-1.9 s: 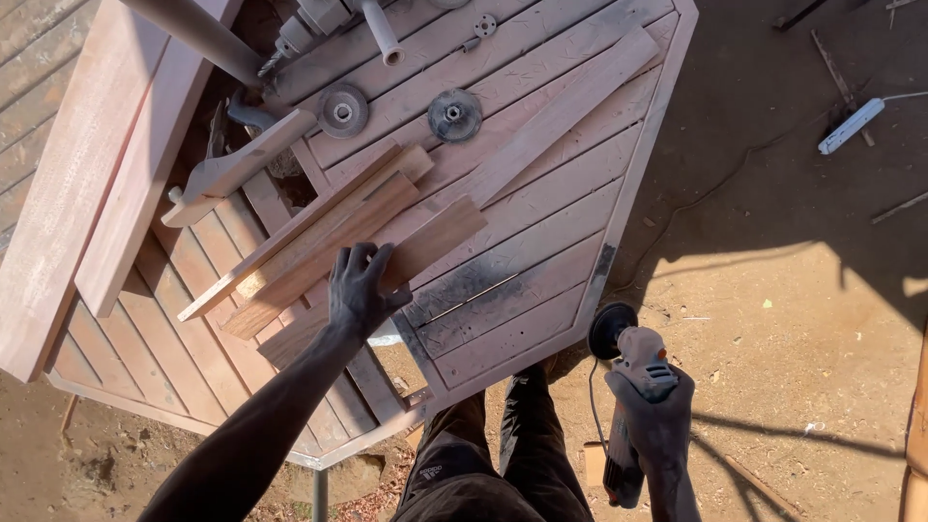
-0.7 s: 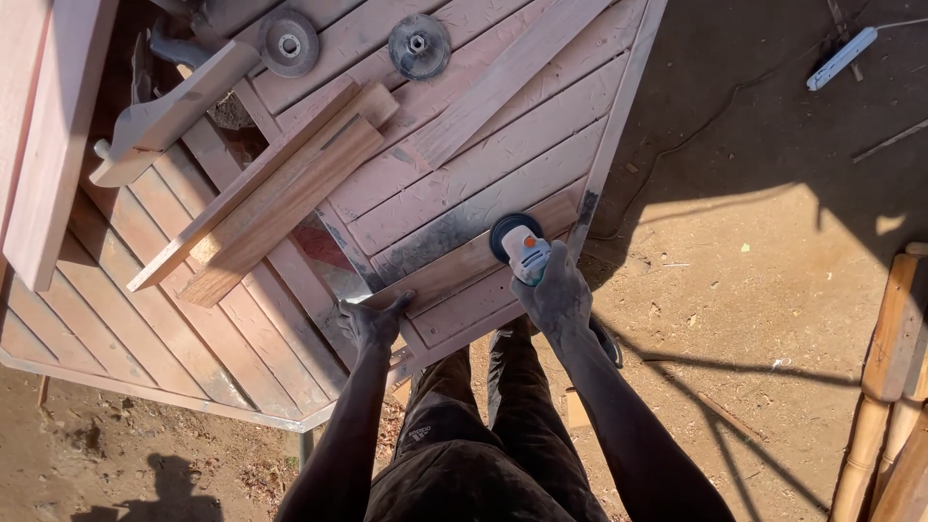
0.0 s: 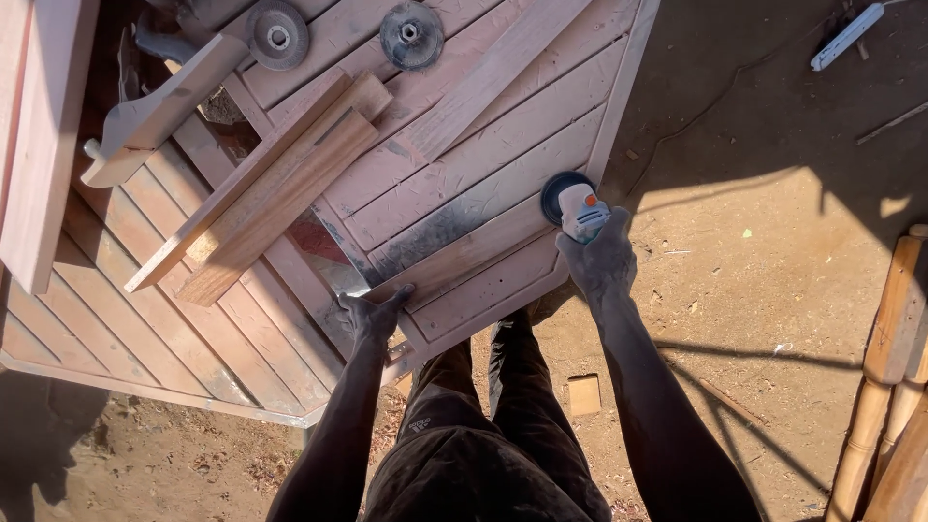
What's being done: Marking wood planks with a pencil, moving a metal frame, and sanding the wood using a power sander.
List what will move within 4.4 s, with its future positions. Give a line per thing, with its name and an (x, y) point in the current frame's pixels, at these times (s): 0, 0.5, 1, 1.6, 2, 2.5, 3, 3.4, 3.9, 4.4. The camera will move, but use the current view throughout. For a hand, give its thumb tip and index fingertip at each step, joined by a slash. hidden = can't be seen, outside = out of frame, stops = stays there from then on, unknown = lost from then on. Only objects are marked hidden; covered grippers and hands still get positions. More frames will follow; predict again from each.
short wooden plank: (473, 251) (472, 251) (473, 251) (465, 252) (461, 249) (462, 253) (466, 251) (459, 254) (474, 243) (476, 220)
power sander with black disc: (589, 229) (588, 236) (589, 236) (592, 231) (473, 292) (513, 263) (577, 234) (519, 272) (673, 273) (664, 362)
left hand: (411, 296)/(374, 307) (411, 295)/(369, 304) (412, 291)/(365, 299) (397, 293)/(364, 301) (378, 300)/(363, 302) (375, 303)/(362, 299) (376, 303)/(362, 297) (374, 300)/(356, 295) (422, 284)/(375, 263) (502, 215)/(469, 179)
right hand: (559, 242)/(601, 217) (559, 247)/(601, 222) (560, 245)/(602, 221) (559, 240)/(604, 216) (457, 299)/(480, 261) (490, 275)/(526, 241) (547, 243)/(592, 219) (502, 276)/(533, 244) (636, 273)/(686, 260) (633, 348)/(658, 356)

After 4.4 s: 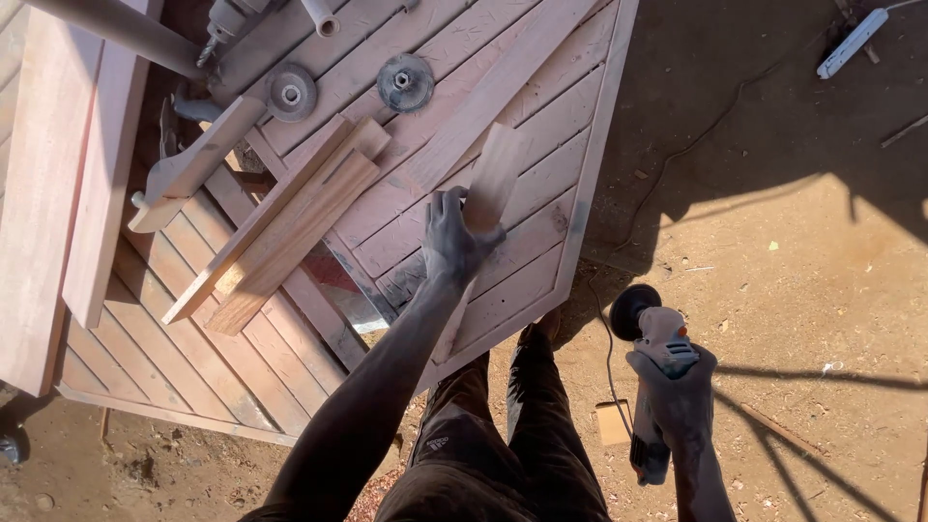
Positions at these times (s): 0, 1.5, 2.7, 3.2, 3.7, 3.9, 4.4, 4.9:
short wooden plank: (473, 232) (485, 282) stops
power sander with black disc: (666, 362) (511, 309) (594, 288) (607, 292) (616, 293) (563, 304) (561, 295) (567, 290)
left hand: (497, 226)/(464, 194) (419, 304)/(371, 295) (420, 302)/(376, 298) (415, 304)/(377, 302) (417, 303)/(376, 301) (416, 305)/(377, 303) (415, 302)/(379, 300) (395, 302)/(378, 303)
right hand: (633, 350)/(660, 357) (494, 315)/(527, 282) (565, 293)/(609, 279) (577, 295)/(623, 282) (582, 294)/(629, 285) (541, 307)/(583, 287) (535, 302)/(577, 282) (544, 295)/(585, 274)

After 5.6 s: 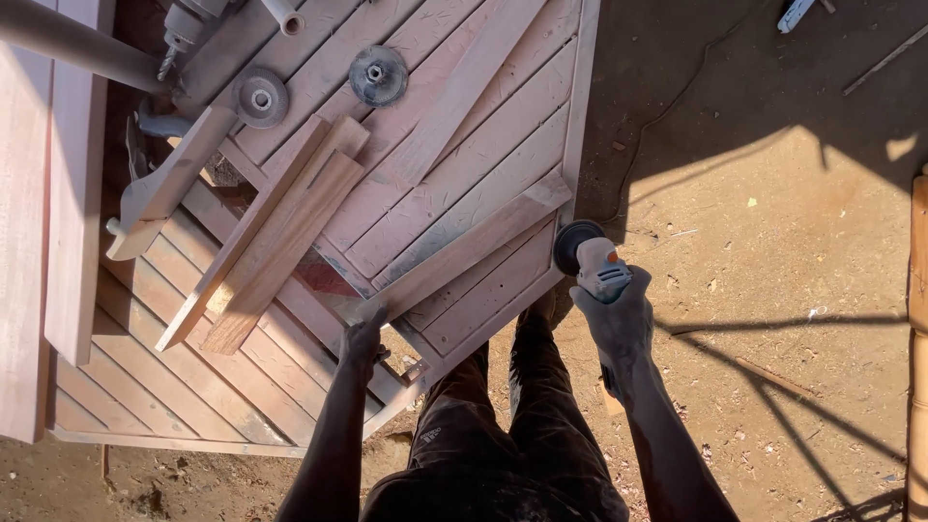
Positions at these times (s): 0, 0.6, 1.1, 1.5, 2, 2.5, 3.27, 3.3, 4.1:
short wooden plank: (461, 254) (480, 224) (479, 228) (483, 226) (483, 227) (480, 230) stops
power sander with black disc: (608, 284) (524, 250) (586, 202) (598, 192) (583, 194) (557, 229) (509, 256) (512, 253) (567, 212)
left hand: (390, 303)/(385, 327) (430, 265)/(378, 249) (435, 268)/(383, 248) (434, 268)/(383, 247) (434, 269)/(384, 247) (435, 270)/(385, 248) (414, 279)/(363, 273) (414, 281)/(363, 278) (411, 279)/(368, 285)
right hand: (576, 288)/(622, 271) (506, 263)/(536, 224) (559, 210)/(600, 185) (571, 204)/(611, 176) (561, 207)/(598, 181) (537, 241)/(575, 210) (496, 266)/(521, 226) (500, 262)/(526, 223) (537, 227)/(580, 205)

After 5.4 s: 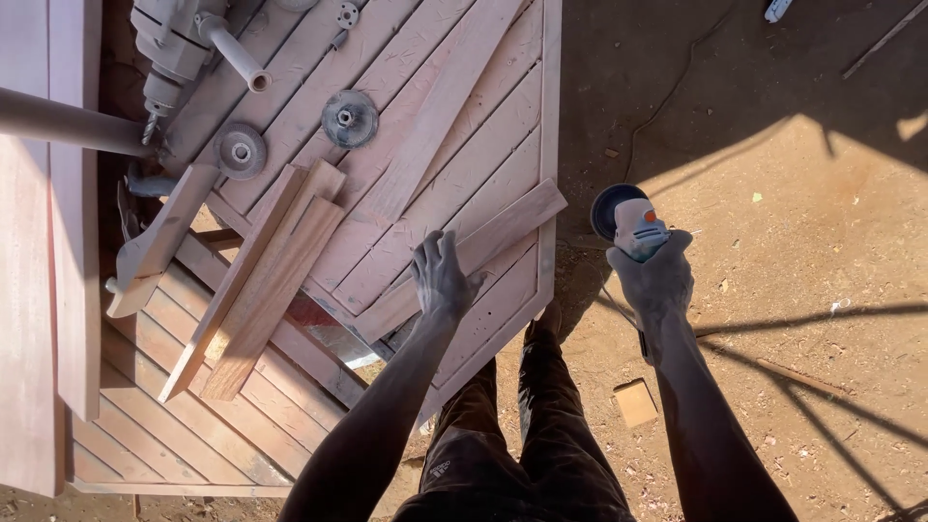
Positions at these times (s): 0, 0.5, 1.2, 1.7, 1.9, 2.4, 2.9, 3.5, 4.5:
short wooden plank: (461, 261) (444, 245) (480, 283) stops
power sander with black disc: (644, 246) (662, 331) (516, 312) (534, 286) (513, 300) (550, 290) (571, 273) (606, 268) (597, 261)
left hand: (477, 278)/(448, 237) (431, 225)/(390, 245) (415, 311)/(353, 333) (420, 310)/(355, 327) (421, 312)/(356, 327) (425, 313)/(357, 328) stops
right hand: (614, 254)/(661, 241) (630, 326)/(678, 319) (498, 327)/(526, 290) (512, 302)/(546, 272) (502, 313)/(529, 278) (535, 297)/(568, 268) (553, 283)/(589, 255) (575, 280)/(618, 259) (565, 274)/(608, 250)

